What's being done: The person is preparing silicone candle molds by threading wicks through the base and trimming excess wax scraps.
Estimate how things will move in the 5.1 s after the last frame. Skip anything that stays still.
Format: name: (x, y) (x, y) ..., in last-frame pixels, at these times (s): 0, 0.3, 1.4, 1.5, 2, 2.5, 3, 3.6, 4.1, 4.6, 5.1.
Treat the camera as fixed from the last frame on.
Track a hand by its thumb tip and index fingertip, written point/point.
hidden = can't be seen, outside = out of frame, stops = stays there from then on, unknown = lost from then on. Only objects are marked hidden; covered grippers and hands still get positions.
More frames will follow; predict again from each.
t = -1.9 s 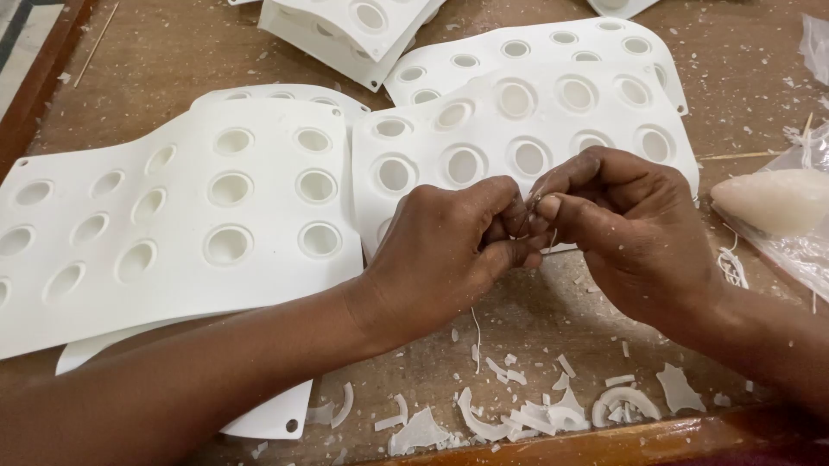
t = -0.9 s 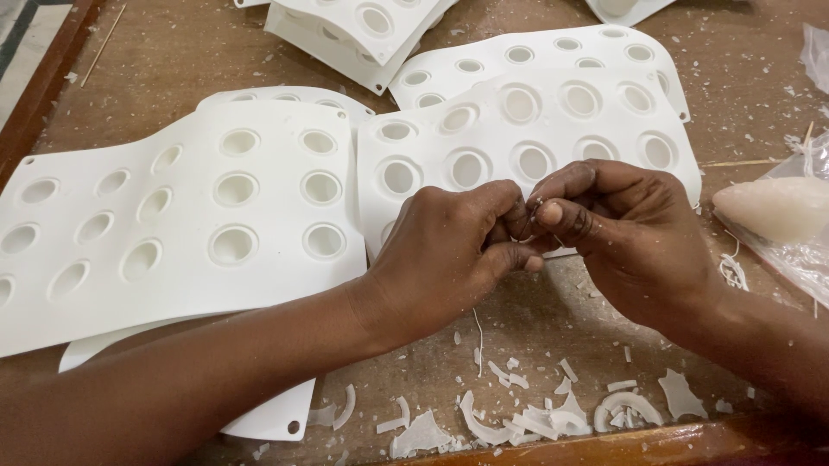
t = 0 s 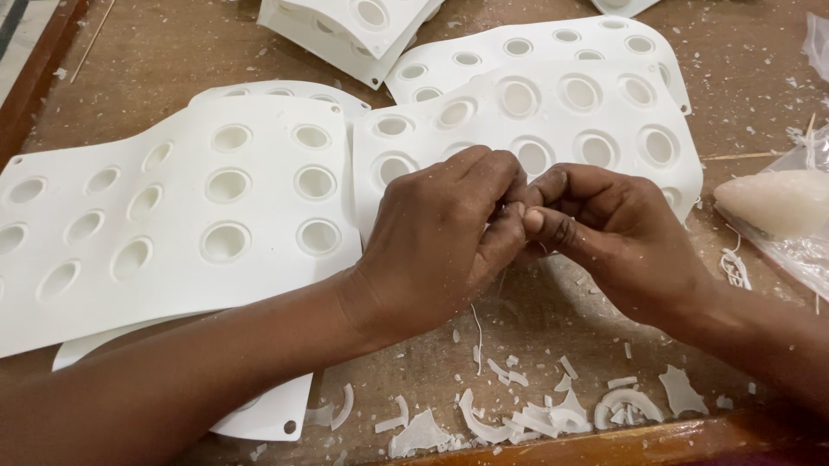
white silicone mold with pointed cavities: (527, 154) (527, 154) (527, 154) (527, 154) (527, 154) (527, 154) (527, 154) (527, 154) (547, 162) (542, 156) (548, 165)
cream-white silicone mold sheet: (158, 205) (158, 205) (158, 205) (158, 205) (158, 205) (158, 205) (158, 205) (164, 225) stops
long thin metal needle: (539, 228) (548, 239) (593, 180) (601, 164) (609, 151) (620, 141) (636, 134) (525, 223) (546, 192) (536, 198) (549, 236)
short white cotton wick: (506, 259) (510, 204) (520, 189) (518, 185) (505, 186) (505, 203) (541, 184) (560, 289) (561, 263) (565, 263) (600, 248)
left hand: (528, 208)/(506, 200) (507, 198)/(491, 192) (529, 190)/(514, 201) (529, 186)/(519, 192) (528, 190)/(522, 193) (537, 213)/(527, 212) (533, 138)/(488, 69) (410, 179)/(349, 102) (423, 248)/(421, 160) (423, 308)/(429, 142) (435, 323)/(430, 137)
right hand: (537, 223)/(518, 220) (539, 227)/(527, 224) (591, 193)/(578, 158) (599, 173)/(592, 149) (605, 172)/(590, 166) (602, 156)/(595, 152) (612, 149)/(621, 145) (537, 245)/(509, 228) (548, 212)/(534, 200) (541, 222)/(527, 213) (551, 248)/(548, 229)

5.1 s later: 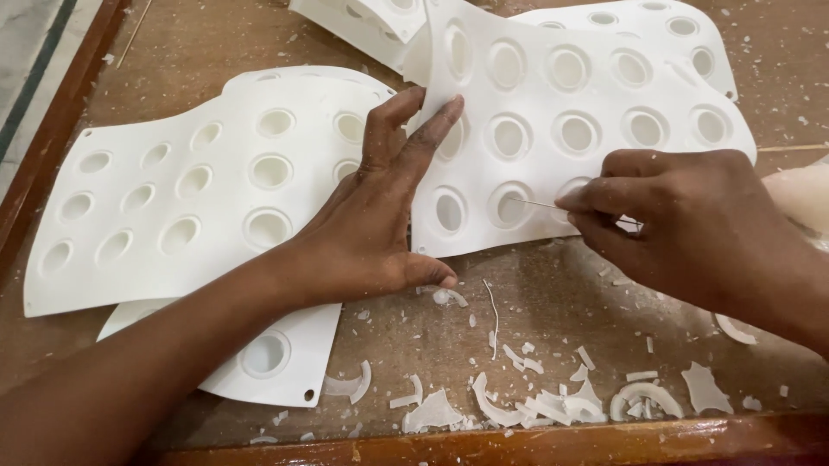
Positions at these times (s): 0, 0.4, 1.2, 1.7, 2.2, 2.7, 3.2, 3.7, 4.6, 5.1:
white silicone mold with pointed cavities: (576, 133) (579, 135) (569, 126) (564, 130) (557, 141) stops
long thin metal needle: (574, 211) (567, 217) (602, 182) (626, 157) (624, 165) (622, 161) hidden hidden hidden hidden
left hand: (452, 291)/(455, 101) (466, 296)/(457, 96) (481, 219)/(398, 100) (440, 186)/(403, 88) (474, 188)/(471, 173) (481, 219)/(467, 160) (481, 244)/(486, 213) (490, 229)/(502, 224) (496, 222)/(495, 241) (495, 219)/(502, 240)
right hand: (576, 222)/(574, 204) (573, 225)/(554, 213) (560, 193)/(560, 190) (586, 187)/(577, 195) (584, 199)/(588, 208) (593, 189)/(571, 178) (567, 206)/(560, 203) (584, 199)/(563, 193) (597, 207)/(568, 202) (600, 190)/(573, 198)

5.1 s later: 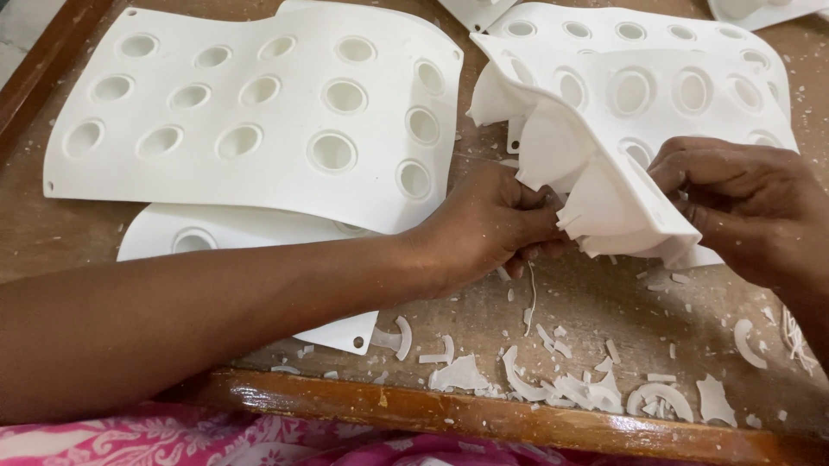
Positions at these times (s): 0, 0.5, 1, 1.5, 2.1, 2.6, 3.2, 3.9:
left hand: (569, 214)/(565, 236) (572, 220)/(561, 243) (580, 215)/(563, 241) (602, 242)/(591, 216) (591, 231)/(578, 241) (586, 225)/(584, 216) (579, 229)/(589, 211) (588, 217)/(583, 231)
right hand: (667, 209)/(639, 211) (661, 213)/(633, 205) (653, 210)/(630, 206) (660, 213)/(646, 216) (653, 215)/(621, 189) (642, 222)/(618, 180) (638, 238)/(611, 189) (661, 207)/(622, 182)

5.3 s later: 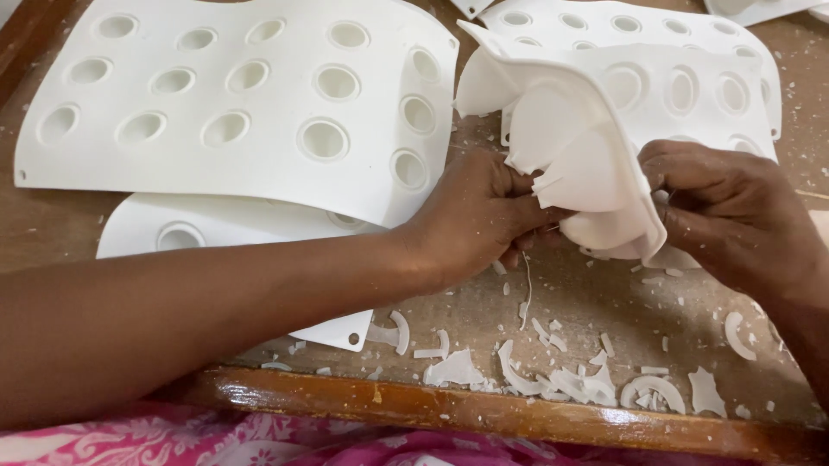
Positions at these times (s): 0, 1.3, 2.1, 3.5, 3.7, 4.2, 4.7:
white silicone mold with pointed cavities: (622, 146) (622, 160) (620, 165) (629, 171) (628, 171) stops
long thin metal needle: (557, 227) hidden (498, 273) (464, 283) (459, 286) (476, 274) (401, 297)
left hand: (567, 203)/(563, 223) (534, 257)/(510, 231) (488, 275)/(487, 254) (481, 287)/(484, 279) (466, 293)/(472, 287) (478, 301)/(485, 280) (452, 312)/(442, 325)
right hand: (636, 209)/(613, 196) (614, 243)/(603, 223) (663, 219)/(623, 207) (641, 236)/(622, 226) (641, 237)/(621, 222) (636, 233)/(620, 219) (634, 238)/(615, 218)

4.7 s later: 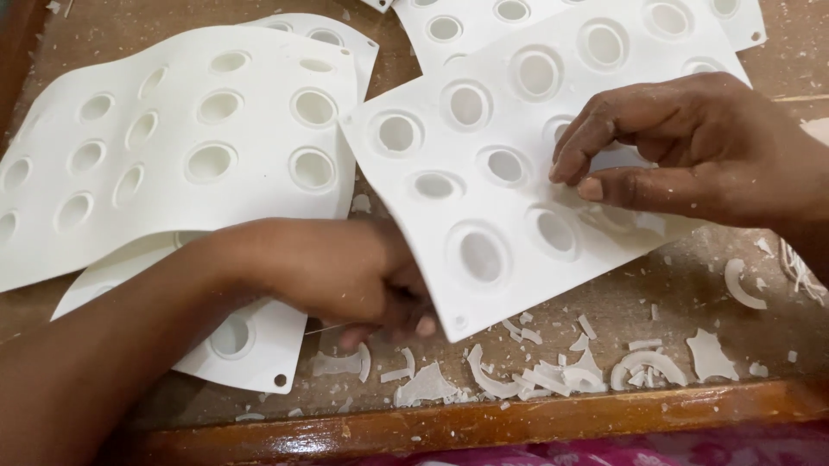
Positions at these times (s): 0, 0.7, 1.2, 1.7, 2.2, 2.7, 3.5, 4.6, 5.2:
white silicone mold with pointed cavities: (562, 138) (582, 147) (582, 147) (587, 154) (577, 144) (562, 133) (569, 133) (577, 136) (578, 121)
long thin metal needle: (347, 325) (517, 334) (614, 339) (622, 342) (632, 345) (645, 349) stops
left hand: (416, 324)/(413, 338) (551, 303)/(588, 285) (532, 309)/(522, 295) (504, 328)/(493, 308) (506, 309)/(469, 319) (496, 298)/(465, 312) (485, 291)/(458, 302) (474, 271)/(464, 272) (492, 256)/(481, 253)
right hand: (595, 203)/(571, 185) (578, 301)/(542, 275) (636, 351)/(639, 337) (579, 289)/(552, 264) (523, 248)/(528, 243) (520, 235)/(531, 225) (521, 261)/(528, 224) (550, 264)/(526, 224) (586, 239)/(542, 193)

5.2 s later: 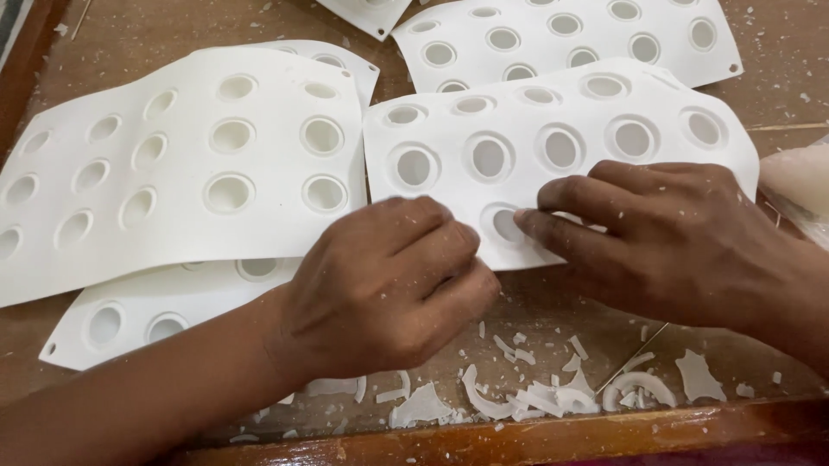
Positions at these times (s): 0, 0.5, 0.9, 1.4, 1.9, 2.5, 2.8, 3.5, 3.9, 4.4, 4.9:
white silicone mold with pointed cavities: (560, 150) (559, 151) (558, 151) (554, 149) (552, 145) (555, 147) (551, 160) (556, 167) stops
left hand: (480, 279)/(468, 277) (487, 255)/(478, 232) (470, 242)/(459, 249) (491, 244)/(468, 227) (459, 232)/(420, 253) (501, 266)/(469, 229) (482, 225)/(474, 205) (480, 252)/(470, 203) (481, 255)/(489, 224) (481, 250)/(485, 232) (480, 256)/(477, 212)
right hand: (570, 261)/(528, 216) (551, 205)/(579, 206) (557, 202)/(561, 214) (557, 194)/(546, 206) (572, 178)/(576, 180) (568, 230)/(537, 215) (525, 274)/(519, 279) (515, 241)/(514, 215) (521, 242)/(520, 212) (523, 237)/(528, 211) (536, 233)/(523, 210)

